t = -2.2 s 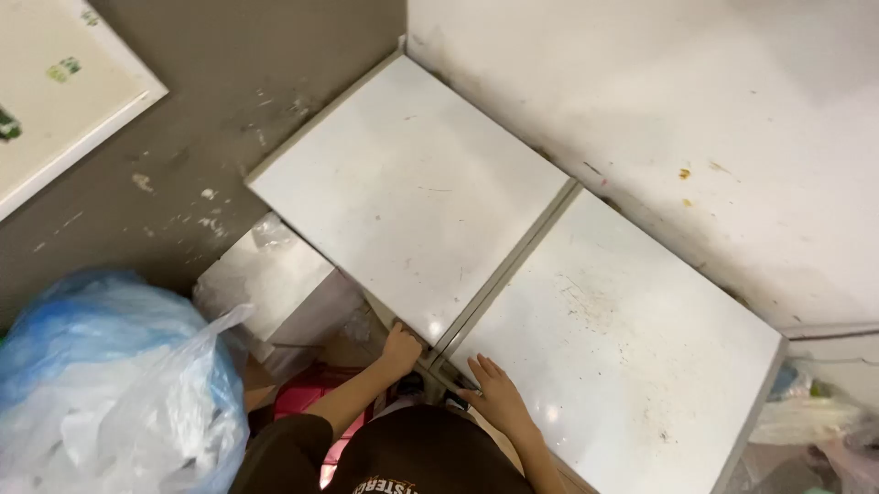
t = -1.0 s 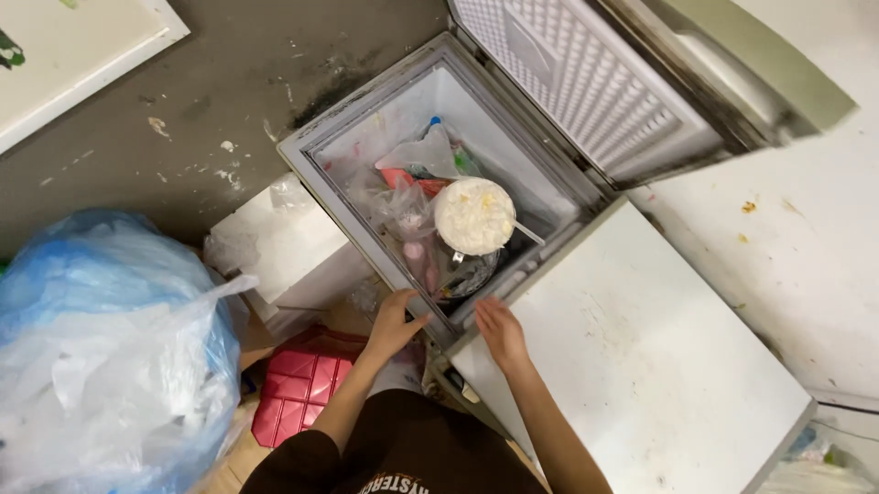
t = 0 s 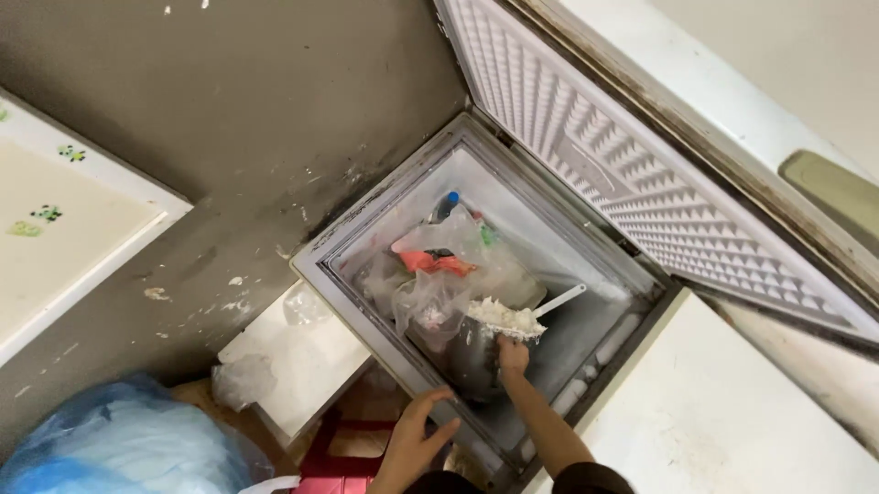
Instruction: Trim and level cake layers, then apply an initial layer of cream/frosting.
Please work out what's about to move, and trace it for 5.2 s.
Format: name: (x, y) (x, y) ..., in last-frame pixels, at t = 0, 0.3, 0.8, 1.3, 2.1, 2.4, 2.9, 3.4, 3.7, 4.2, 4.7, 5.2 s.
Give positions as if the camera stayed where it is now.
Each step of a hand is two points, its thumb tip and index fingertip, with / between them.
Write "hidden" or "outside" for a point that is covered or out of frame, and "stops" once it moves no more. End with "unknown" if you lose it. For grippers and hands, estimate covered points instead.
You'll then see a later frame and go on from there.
white chest freezer lid: (646, 165) (646, 165) (539, 104) (586, 265) hidden hidden hidden (785, 493) (785, 493) hidden hidden hidden
steel mixing bowl of whipped cream with white spatula: (494, 336) (540, 348) outside outside outside outside outside outside stops
left hand: (458, 415)/(452, 395) (480, 441)/(484, 414) outside outside outside outside outside outside outside outside outside outside
right hand: (500, 335)/(502, 345) (546, 388)/(548, 389) outside outside outside outside outside outside outside outside outside outside

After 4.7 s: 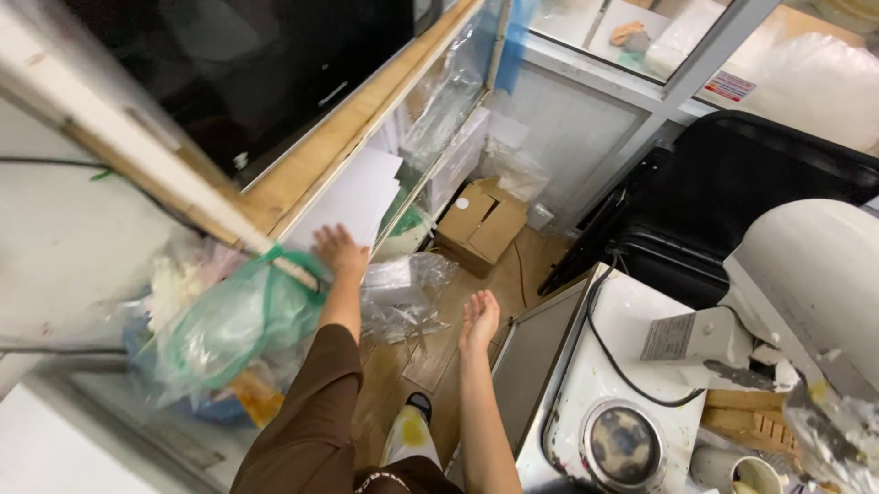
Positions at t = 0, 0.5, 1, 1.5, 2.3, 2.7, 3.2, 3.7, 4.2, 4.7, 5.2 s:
clean white square cake board: (350, 203) (368, 196) (372, 194) (522, 309) (262, 475) (223, 469) (169, 462) stops
left hand: (367, 246)/(337, 221) (365, 243)/(367, 222) (385, 224)/(377, 211) (494, 381)/(513, 366) outside unknown
right hand: (490, 298)/(488, 290) (461, 288)/(457, 282) (445, 301)/(437, 295) (533, 325)/(520, 311) outside outside/(664, 485) outside (868, 233)/outside outside outside (870, 262)/(874, 263)

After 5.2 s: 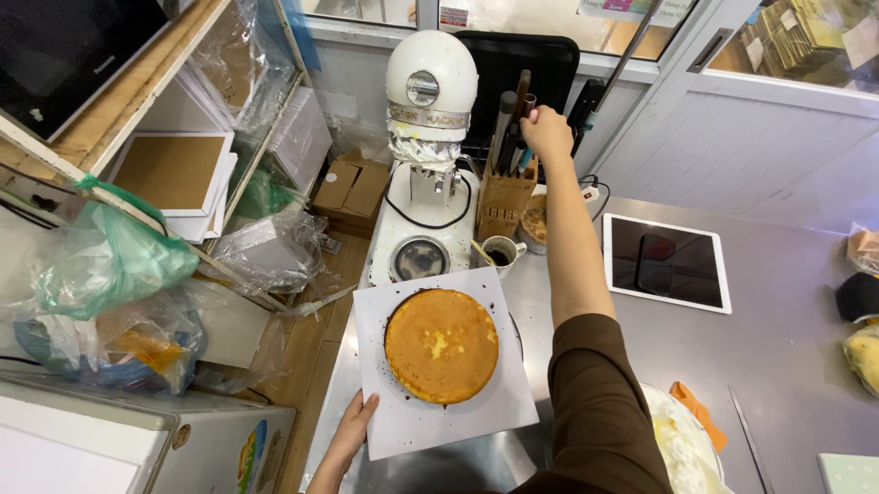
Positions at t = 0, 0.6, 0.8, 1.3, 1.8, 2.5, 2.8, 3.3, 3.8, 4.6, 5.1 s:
round golden sponge cake: (441, 346) (441, 346) (441, 346) (441, 346) (441, 346) (434, 338) (434, 332) (417, 370) (391, 422) stops
white square cake board with crumbs: (445, 362) (439, 351) (447, 337) (438, 350) (438, 349) (432, 351) (426, 347) (415, 386) (415, 418) (408, 410) (409, 418)
pink-handled icing spatula: (530, 121) (612, 64) (570, 313) outside (487, 470) (487, 487) outside (488, 405) (535, 351) (582, 87) (563, 102)
left hand: (375, 394)/(375, 388) (374, 389)/(377, 379) (387, 376)/(404, 376) (371, 378)/(372, 366) (452, 310)/(436, 263) (445, 319)/(428, 273) (440, 314)/(423, 268) (461, 387)/(452, 345) (218, 346)/(257, 323) (316, 428)/(324, 423) (315, 430)/(325, 429)
right hand: (524, 117)/(533, 118) (713, 70)/(723, 59) (635, 323)/(636, 296) outside outside outside outside (494, 484)/(519, 446) (590, 444)/(573, 429) (580, 64)/(593, 67) (551, 102)/(557, 106)

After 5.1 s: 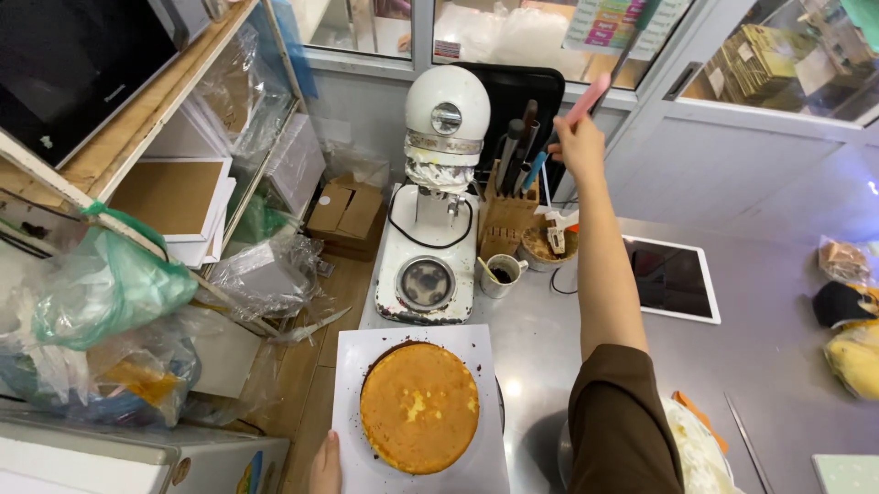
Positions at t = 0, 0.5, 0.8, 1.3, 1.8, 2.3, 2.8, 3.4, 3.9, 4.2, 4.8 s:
round golden sponge cake: (419, 408) (419, 408) (419, 408) (419, 408) (419, 408) (419, 408) (419, 408) (419, 408) (441, 393) (425, 409) outside
white square cake board with crumbs: (419, 419) (420, 417) (420, 417) (421, 414) (419, 410) (421, 390) (422, 385) (438, 402) stops
pink-handled icing spatula: (571, 117) (535, 134) (538, 139) (542, 148) (542, 148) (542, 148) (542, 148) (542, 148) (542, 148) (542, 148) hidden
long icing spatula with dark wooden handle: (533, 132) (533, 132) (537, 130) (543, 128) (579, 57) (660, 163) (583, 226) outside (477, 470) (471, 477) outside
left hand: (330, 429)/(337, 430) (331, 425)/(336, 429) (331, 425)/(338, 430) (334, 425)/(340, 428) (333, 420)/(337, 424) (336, 398)/(345, 398) (336, 399)/(347, 399) (423, 379)/(410, 347) (473, 396)/(462, 344) (463, 397)/(448, 345) (283, 486)/(244, 431)
right hand: (555, 119)/(561, 123) (539, 116)/(557, 112) (497, 148)/(513, 139) (537, 131)/(552, 109) (598, 21)/(619, 2) (607, 172)/(608, 176) (549, 269)/(535, 279) outside (484, 488)/(479, 487) (480, 492)/(475, 493) outside

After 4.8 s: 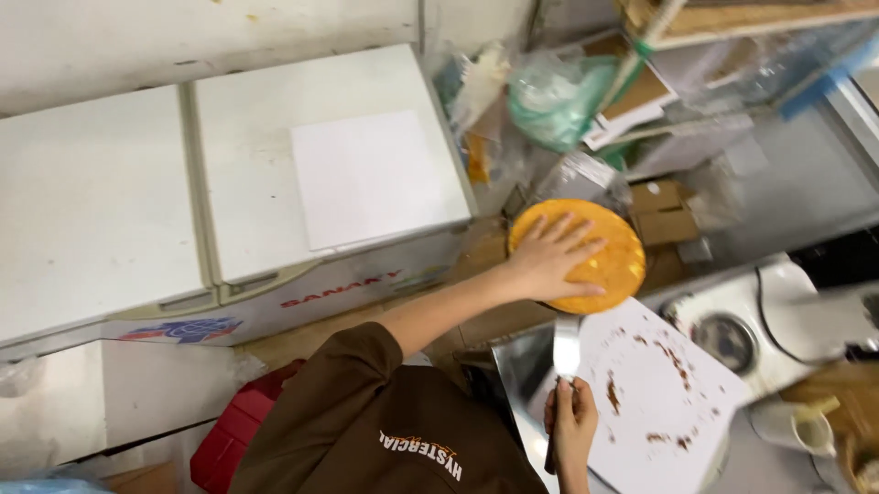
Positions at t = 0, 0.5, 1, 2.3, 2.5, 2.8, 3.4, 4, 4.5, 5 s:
round golden sponge cake: (577, 255) (347, 175) (361, 159) (512, 113) stops
white square cake board with crumbs: (648, 398) (648, 398) (648, 398) (734, 353) (730, 346) (710, 337) (707, 344) (715, 337) (719, 329) (728, 327)
long icing spatula with dark wooden handle: (564, 357) (404, 262) (430, 281) (794, 456) (749, 427) (737, 401) (749, 442) (739, 407) (720, 425) (736, 409)
left hand: (596, 294)/(601, 238) (397, 211)/(386, 186) (391, 235)/(389, 190) (646, 289)/(641, 296) (635, 292)/(632, 296) (612, 325)/(612, 332) (610, 306)/(613, 300) (622, 346)/(618, 328) (602, 291)/(636, 260) (585, 371)/(620, 336)
right hand: (567, 383)/(559, 381) (413, 276)/(411, 285) (449, 309)/(454, 317) outside (728, 478)/(730, 484) (713, 450)/(719, 456) (716, 486)/outside (696, 448)/(702, 455) (683, 461)/(686, 469) (690, 439)/(691, 447)

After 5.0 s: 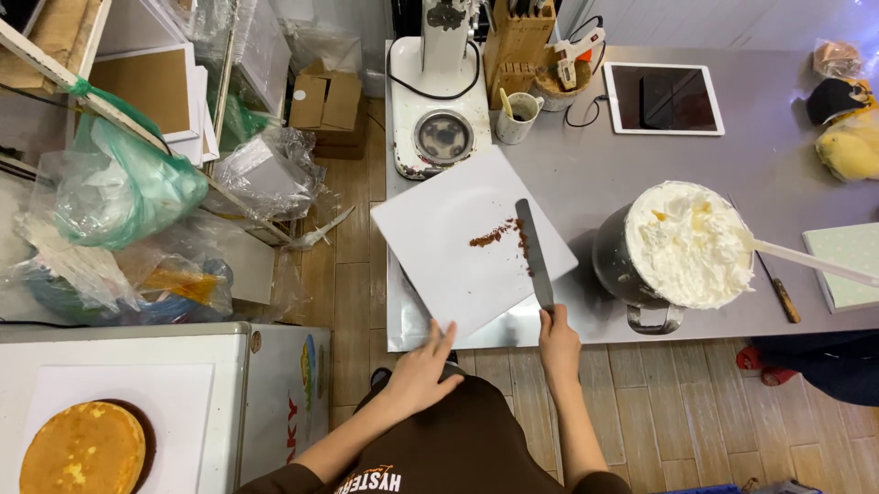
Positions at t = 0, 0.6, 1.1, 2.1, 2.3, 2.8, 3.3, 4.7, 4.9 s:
long icing spatula with dark wooden handle: (537, 263) (528, 244) (530, 252) (506, 258) (476, 257) (510, 254) (499, 262) (480, 269) (475, 272)
left hand: (456, 371)/(442, 319) (434, 311)/(428, 266) (429, 302)/(414, 269) (432, 319)/(424, 297) (438, 323)/(434, 302) (464, 272)/(428, 216) (476, 277)/(462, 230) (429, 279)/(436, 270) (433, 279)/(435, 266)
right hand: (543, 314)/(549, 314) (547, 288)/(555, 286) (537, 300)/(544, 303) (521, 306)/(531, 308) (497, 305)/(506, 306) (527, 301)/(535, 302) (514, 309)/(520, 309) (493, 317)/(494, 319) (490, 321)/(493, 321)

